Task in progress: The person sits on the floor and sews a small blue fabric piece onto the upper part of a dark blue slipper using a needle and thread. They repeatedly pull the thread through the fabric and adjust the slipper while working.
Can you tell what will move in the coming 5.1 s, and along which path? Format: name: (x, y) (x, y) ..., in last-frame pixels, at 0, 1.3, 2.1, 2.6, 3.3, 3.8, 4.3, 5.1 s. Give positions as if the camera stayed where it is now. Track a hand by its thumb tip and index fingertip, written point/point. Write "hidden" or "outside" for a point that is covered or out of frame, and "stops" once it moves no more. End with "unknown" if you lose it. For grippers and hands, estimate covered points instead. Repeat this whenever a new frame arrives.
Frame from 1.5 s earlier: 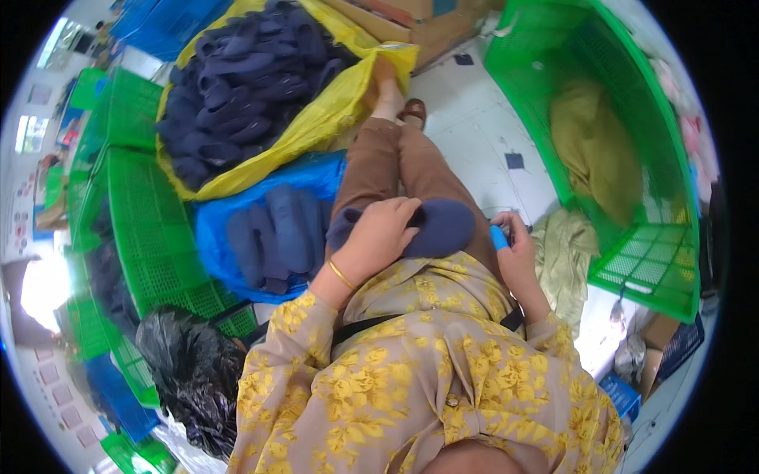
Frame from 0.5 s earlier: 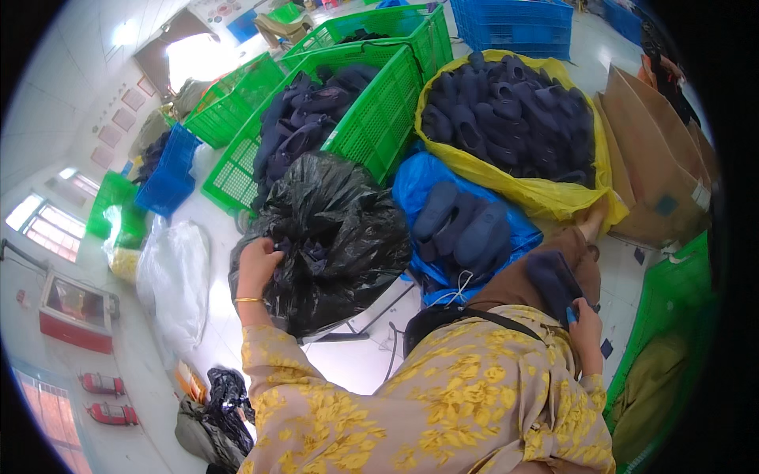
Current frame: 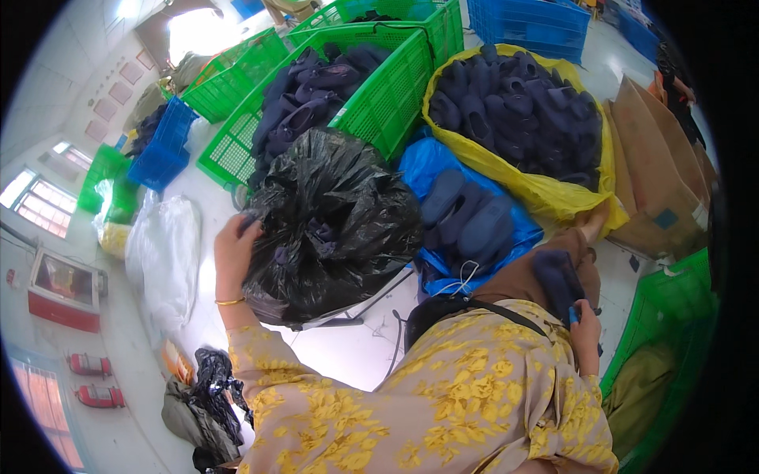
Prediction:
black plastic bag: (330, 228) (323, 220) (328, 217) (325, 218) (319, 216) (324, 222) (330, 220) (330, 198)
bunch of dark blue fabric bows: hidden hidden hidden hidden hidden hidden (290, 202) (230, 185)
left hand: (262, 229)/(256, 224) (321, 236)/(327, 227) (306, 208)/(315, 199) (317, 222)/(322, 218) (321, 208)/(323, 209) (290, 206)/(297, 196) (284, 212)/(287, 192) (238, 172)/(223, 153)
right hand: (577, 316)/(578, 305) (571, 324)/(573, 313) (570, 324)/(573, 312) (572, 324)/(576, 311) (573, 321)/(575, 311) (577, 318)/(579, 303) (574, 328)/(577, 314) (562, 339)/(565, 331)

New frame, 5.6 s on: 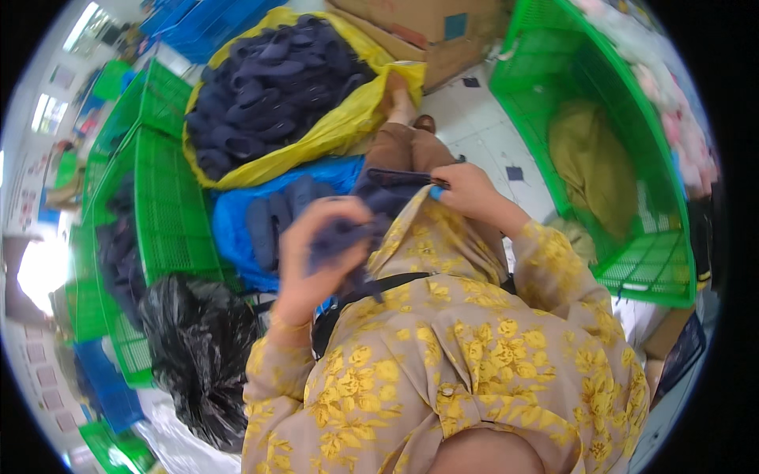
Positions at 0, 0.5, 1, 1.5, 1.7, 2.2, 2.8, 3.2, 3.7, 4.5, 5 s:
bunch of dark blue fabric bows: (344, 243) (444, 239) (439, 231) (433, 222) stops
small dark blue fabric bow: hidden hidden hidden hidden hidden hidden (419, 220) (423, 205) (411, 218) (410, 232) (410, 233)
small dark thread snips: hidden hidden hidden (434, 221) (449, 218) (487, 210) (463, 210) (460, 202) (456, 217) (450, 243) (451, 242)
left hand: (364, 247)/(357, 223) (436, 230)/(445, 217) (443, 247)/(455, 234) (384, 225)/(386, 216) (367, 232)/(372, 222) (407, 249)/(409, 236) (402, 231)/(400, 217) (414, 221)/(410, 197) (407, 222)/(408, 208) (406, 236)/(409, 224) (408, 235)/(413, 224)
right hand: (440, 190)/(441, 186) (431, 191)/(433, 187) (423, 204)/(427, 200) (431, 236)/(433, 217) (450, 246)/(443, 221) (468, 218)/(471, 210) (442, 215)/(442, 209) (437, 208)/(438, 202) (449, 218)/(440, 201) (458, 246)/(429, 226) (455, 247)/(427, 227)

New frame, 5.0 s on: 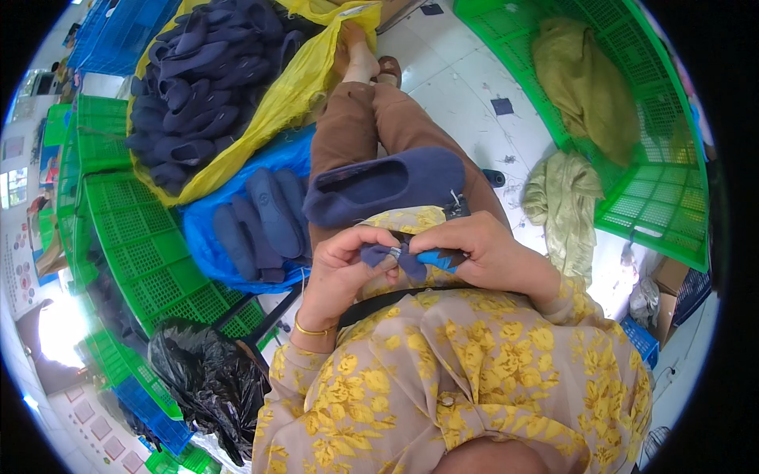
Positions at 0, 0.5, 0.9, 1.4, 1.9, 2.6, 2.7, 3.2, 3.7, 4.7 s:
dark blue slipper: (383, 186) (383, 186) (383, 186) (383, 186) (383, 186) (383, 186) (383, 186) (383, 186) (395, 170) (377, 161)
small dark blue fabric bow: (393, 255) (397, 256) (399, 254) (404, 260) (399, 259) (403, 204) (397, 195) (398, 175) (409, 181) (399, 173)
sewing needle with thread: hidden hidden hidden hidden hidden (664, 135) (697, 170) (628, 153) (444, 160) (526, 103)
left hand: (391, 258)/(394, 241) (395, 258)/(398, 243) (399, 255)/(400, 241) (400, 262)/(402, 248) (407, 263)/(410, 245) (396, 204)/(400, 196) (387, 194)/(391, 186) (388, 173)/(390, 172) (397, 180)/(395, 176) (394, 166)/(396, 163)
right hand: (453, 258)/(413, 245) (449, 261)/(410, 250) (443, 260)/(413, 249) (433, 260)/(418, 252) (426, 266)/(410, 247) (675, 154)/(671, 143) (700, 175)/(697, 168) (621, 169)/(627, 154) (452, 172)/(448, 160) (517, 120)/(514, 113)

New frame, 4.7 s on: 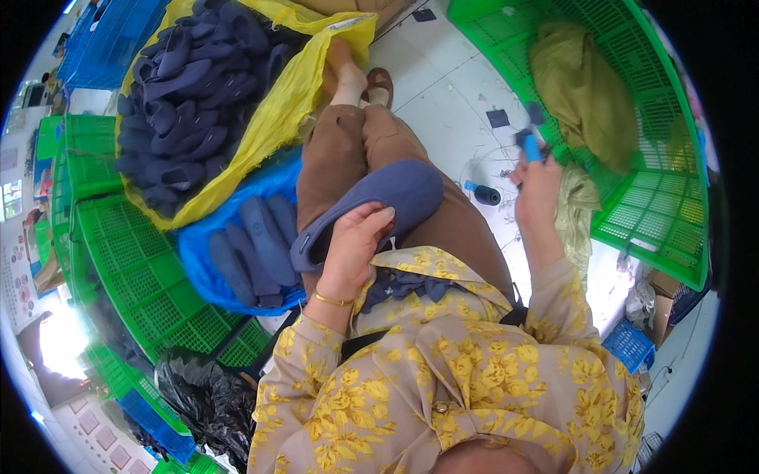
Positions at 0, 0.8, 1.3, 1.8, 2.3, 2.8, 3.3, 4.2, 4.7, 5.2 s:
small dark blue fabric bow: (393, 216) (401, 205) (401, 203) (398, 208) (396, 209) (396, 208) (393, 211) (397, 214) (397, 213) (408, 214)
sewing needle with thread: (528, 134) (407, 200) (403, 199) (414, 211) (405, 214) (404, 209) (401, 209) (399, 198) (565, 94) hidden
left hand: (388, 209)/(390, 204) (388, 204)/(393, 203) (394, 203)/(397, 205) (392, 200)/(390, 211) (388, 202)/(393, 205) (389, 204)/(395, 204) (387, 209)/(395, 201) (398, 214)/(403, 209) (394, 208)/(394, 219) (404, 210)/(405, 216)
right hand: (517, 152)/(515, 145) (416, 209)/(412, 211) (411, 209)/(415, 212) (422, 214)/(422, 210) (426, 230)/(409, 210) (421, 223)/(411, 208) (415, 218)/(410, 209) (408, 208)/(402, 195) (577, 102)/(566, 97) unknown

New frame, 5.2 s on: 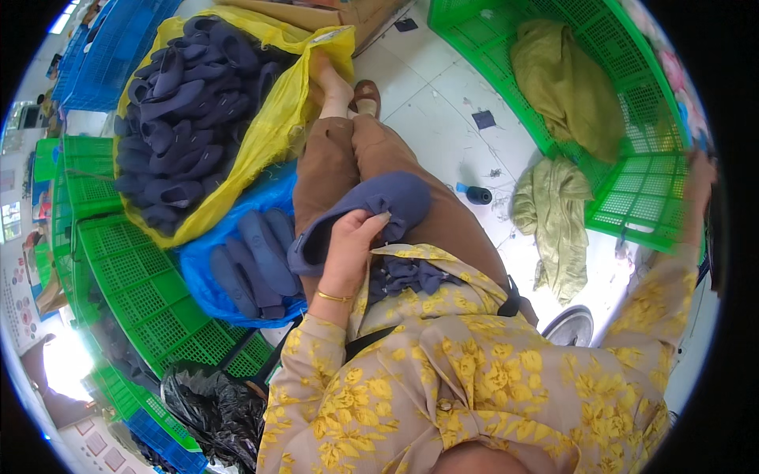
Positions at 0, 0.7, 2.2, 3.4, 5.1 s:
dark blue slipper: (361, 207) (355, 211) (348, 216) (341, 214) (308, 228)
left hand: (386, 213)/(388, 219) (379, 220)/(386, 212) (388, 226)/(383, 225) (377, 213)/(382, 217) (335, 274)/(319, 259)
right hand: (688, 136)/(690, 132) (418, 230)/(394, 215) (404, 222)/(400, 219) (391, 206)/(386, 183) (659, 61)/(654, 47)

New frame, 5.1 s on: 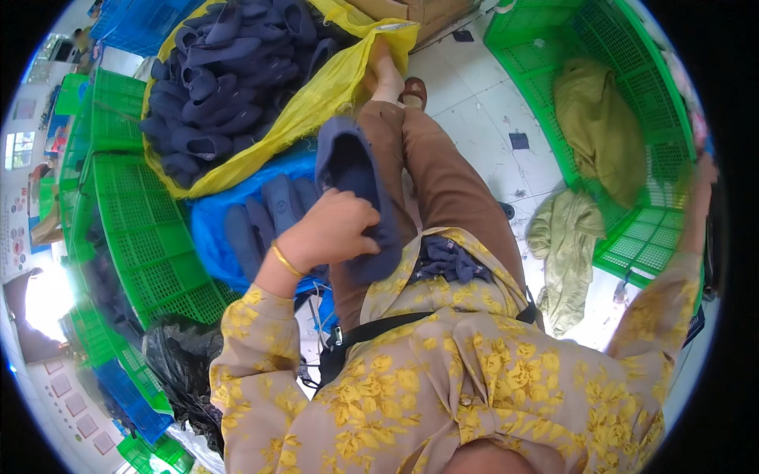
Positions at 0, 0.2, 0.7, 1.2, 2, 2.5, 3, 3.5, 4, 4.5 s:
dark blue slipper: (359, 196) (366, 189) (371, 190) stops
small dark blue fabric bow: hidden (385, 231) (387, 239) (389, 244) stops
small dark thread snips: hidden hidden hidden (434, 200) (416, 239) (414, 237) (411, 243) (407, 242) hidden hidden
sewing needle with thread: hidden (545, 133) (407, 235) hidden hidden hidden hidden hidden hidden (397, 225)
left hand: (374, 247)/(362, 229) (382, 237)/(379, 218) (381, 245)/(375, 233) (382, 252)/(379, 240) (380, 250)/(377, 241) (380, 250)/(379, 241) (382, 251)/(383, 242) (382, 253)/(383, 240) (377, 248)/(381, 235) (380, 250)/(380, 242)

